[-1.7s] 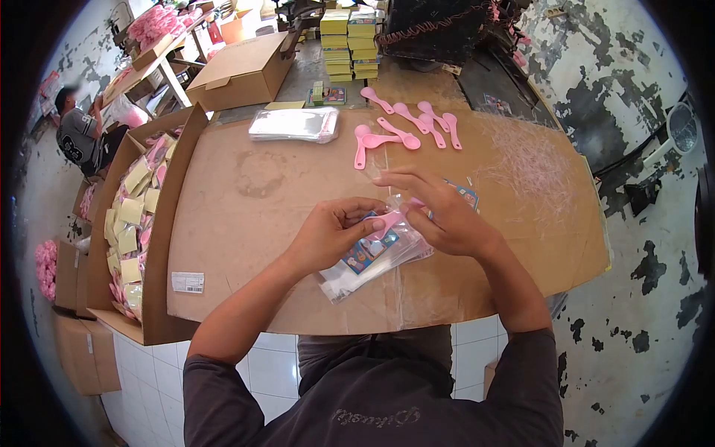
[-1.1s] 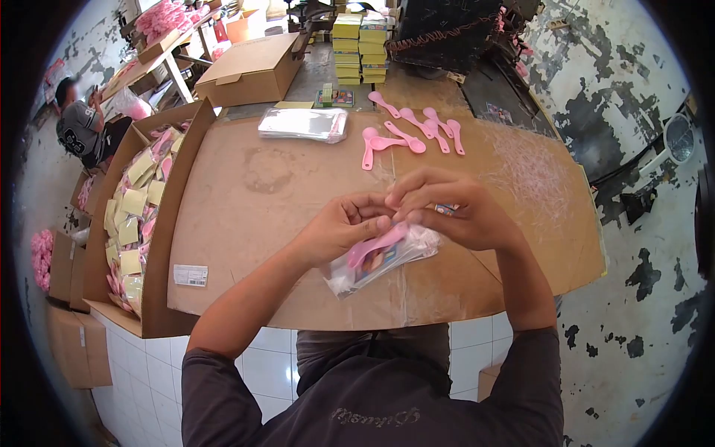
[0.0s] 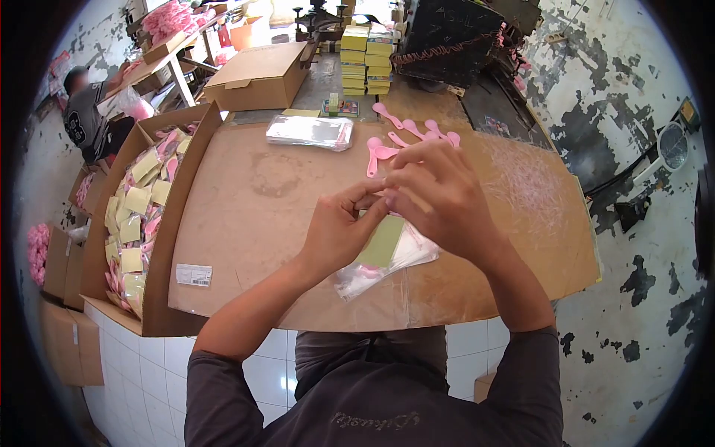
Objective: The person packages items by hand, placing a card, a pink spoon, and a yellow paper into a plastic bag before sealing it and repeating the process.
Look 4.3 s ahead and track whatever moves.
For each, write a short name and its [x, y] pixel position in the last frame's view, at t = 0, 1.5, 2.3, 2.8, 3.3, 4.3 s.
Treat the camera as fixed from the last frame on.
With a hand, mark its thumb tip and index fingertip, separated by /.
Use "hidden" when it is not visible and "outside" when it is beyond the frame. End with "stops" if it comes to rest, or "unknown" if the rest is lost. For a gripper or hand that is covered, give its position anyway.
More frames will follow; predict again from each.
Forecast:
clear plastic bag: [378, 244] [389, 232] [399, 227] [397, 223] [345, 199] hidden
picture card with yellow back: [381, 241] [389, 232] [398, 224] [396, 223] [344, 197] hidden
pink plastic spoon: [377, 251] [391, 237] [400, 229] [400, 224] [346, 200] hidden
left hand: [389, 203]/[393, 185] [382, 196]/[389, 189] [374, 206]/[383, 197] [378, 202]/[379, 188] [322, 196]/[324, 187] [384, 225]/[379, 222]
right hand: [398, 192]/[400, 180] [406, 211]/[397, 193] [423, 205]/[414, 199] [414, 212]/[409, 192] [449, 204]/[444, 184] [471, 201]/[471, 190]

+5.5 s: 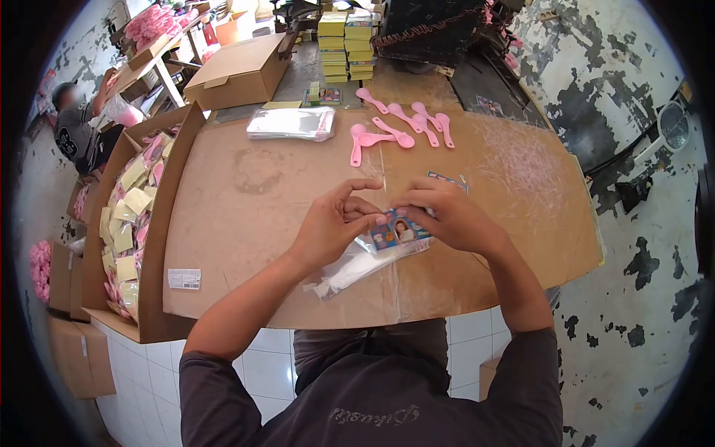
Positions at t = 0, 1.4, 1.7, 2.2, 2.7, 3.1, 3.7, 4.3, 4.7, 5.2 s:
clear plastic bag: [355, 255] [345, 231] [351, 236] [355, 234] [396, 210] [382, 178] [350, 234] [353, 227] [352, 216] [365, 219]
picture card with yellow back: [398, 229] [358, 208] [361, 220] [362, 229] [396, 210] [380, 182] [352, 232] [354, 227] [353, 216] [365, 221]
pink plastic spoon: [446, 127] [418, 153] [395, 180] [362, 220] [399, 208] [391, 168] [344, 245] [355, 234] [361, 229] [367, 223]
left hand: [381, 219]/[378, 187] [361, 189]/[365, 189] [368, 201]/[371, 194] [369, 201]/[376, 198] [369, 204]/[375, 181] [370, 205]/[356, 154] [358, 193]/[364, 173] [360, 199]/[358, 169] [354, 186]/[358, 173] [355, 182]/[361, 181]
right hand: [405, 212]/[396, 203] [443, 144]/[434, 137] [421, 165]/[410, 159] [399, 190]/[368, 166] [416, 169]/[414, 163] [408, 146]/[404, 136] [368, 166]/[368, 154] [397, 144]/[401, 142] [538, 155]/[532, 148] [424, 183]/[412, 169]

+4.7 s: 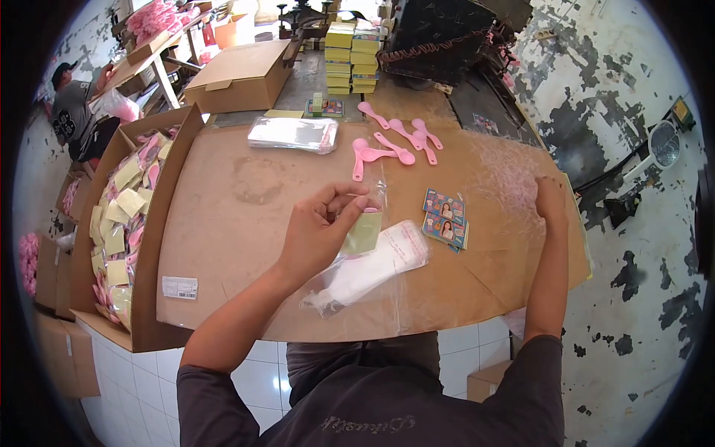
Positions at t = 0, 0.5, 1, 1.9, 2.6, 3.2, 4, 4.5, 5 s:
clear plastic bag: [360, 232] [370, 235] [380, 230] [384, 237] [383, 223] [121, 177] hidden hidden hidden
picture card with yellow back: [361, 232] [370, 237] [379, 232] [384, 235] [382, 221] [121, 177] hidden hidden hidden
pink plastic spoon: [368, 246] [372, 239] [380, 234] [386, 240] [385, 229] hidden hidden hidden hidden
clear plastic bag: hidden hidden hidden hidden hidden hidden [352, 245] [352, 260] [356, 263]
picture card with yellow back: [445, 206] [445, 206] [445, 206] [445, 206] [445, 206] [445, 206] [443, 206] [441, 212] [416, 220]
left hand: [363, 204]/[367, 190] [363, 198]/[368, 198] [364, 207]/[367, 199] [364, 211]/[367, 201] [365, 203]/[362, 186] [144, 196]/[157, 178] [365, 219]/[370, 212] [372, 220]/[374, 222] [382, 230]/[382, 229]
right hand: [533, 176]/[528, 168] [429, 202]/[418, 188] [396, 204]/[388, 201] [401, 211]/[396, 206] [398, 223]/[389, 202] [397, 280]/[392, 266] [452, 209]/[451, 196] [446, 210]/[446, 193] [424, 208]/[421, 199]

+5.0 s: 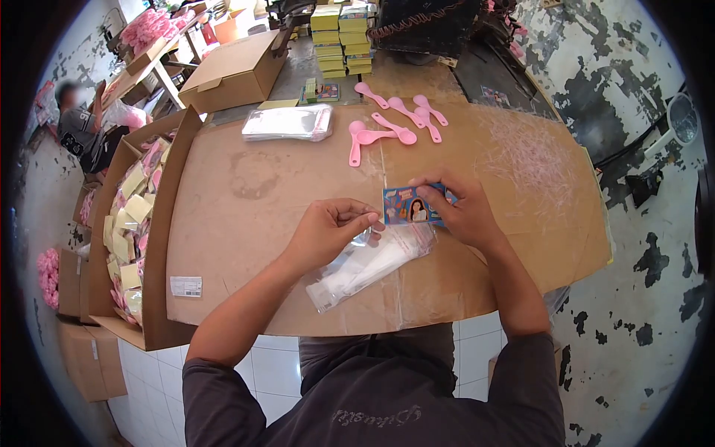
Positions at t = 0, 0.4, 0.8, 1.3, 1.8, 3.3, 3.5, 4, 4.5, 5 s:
clear plastic bag: [351, 255] [356, 258] [348, 251] [346, 252] [355, 262] [385, 245] [379, 243] [367, 254] [364, 242] [370, 235]
picture card with yellow back: [413, 206] [389, 225] [362, 231] [357, 229] [361, 255] [387, 245] [378, 248] [366, 257] [363, 245] [369, 236]
pink plastic spoon: [429, 124] [429, 124] [429, 124] [439, 128] [399, 208] [381, 256] [375, 261] [367, 257] [361, 254] [371, 248]
left hand: [376, 218]/[379, 217] [379, 225]/[383, 219] [367, 211]/[371, 203] [365, 208]/[368, 199] [376, 221]/[382, 215] [380, 220]/[387, 198] [373, 217]/[383, 199] [372, 223]/[370, 198] [361, 210]/[367, 185] [355, 198]/[361, 178]
right hand: [420, 192]/[417, 183] [400, 208]/[396, 190] [403, 198]/[394, 186] [454, 138]/[449, 132] [423, 189]/[406, 176] [396, 196]/[391, 183] [393, 191]/[388, 175] [377, 204]/[370, 188] [507, 174]/[505, 181] [480, 169]/[472, 145]

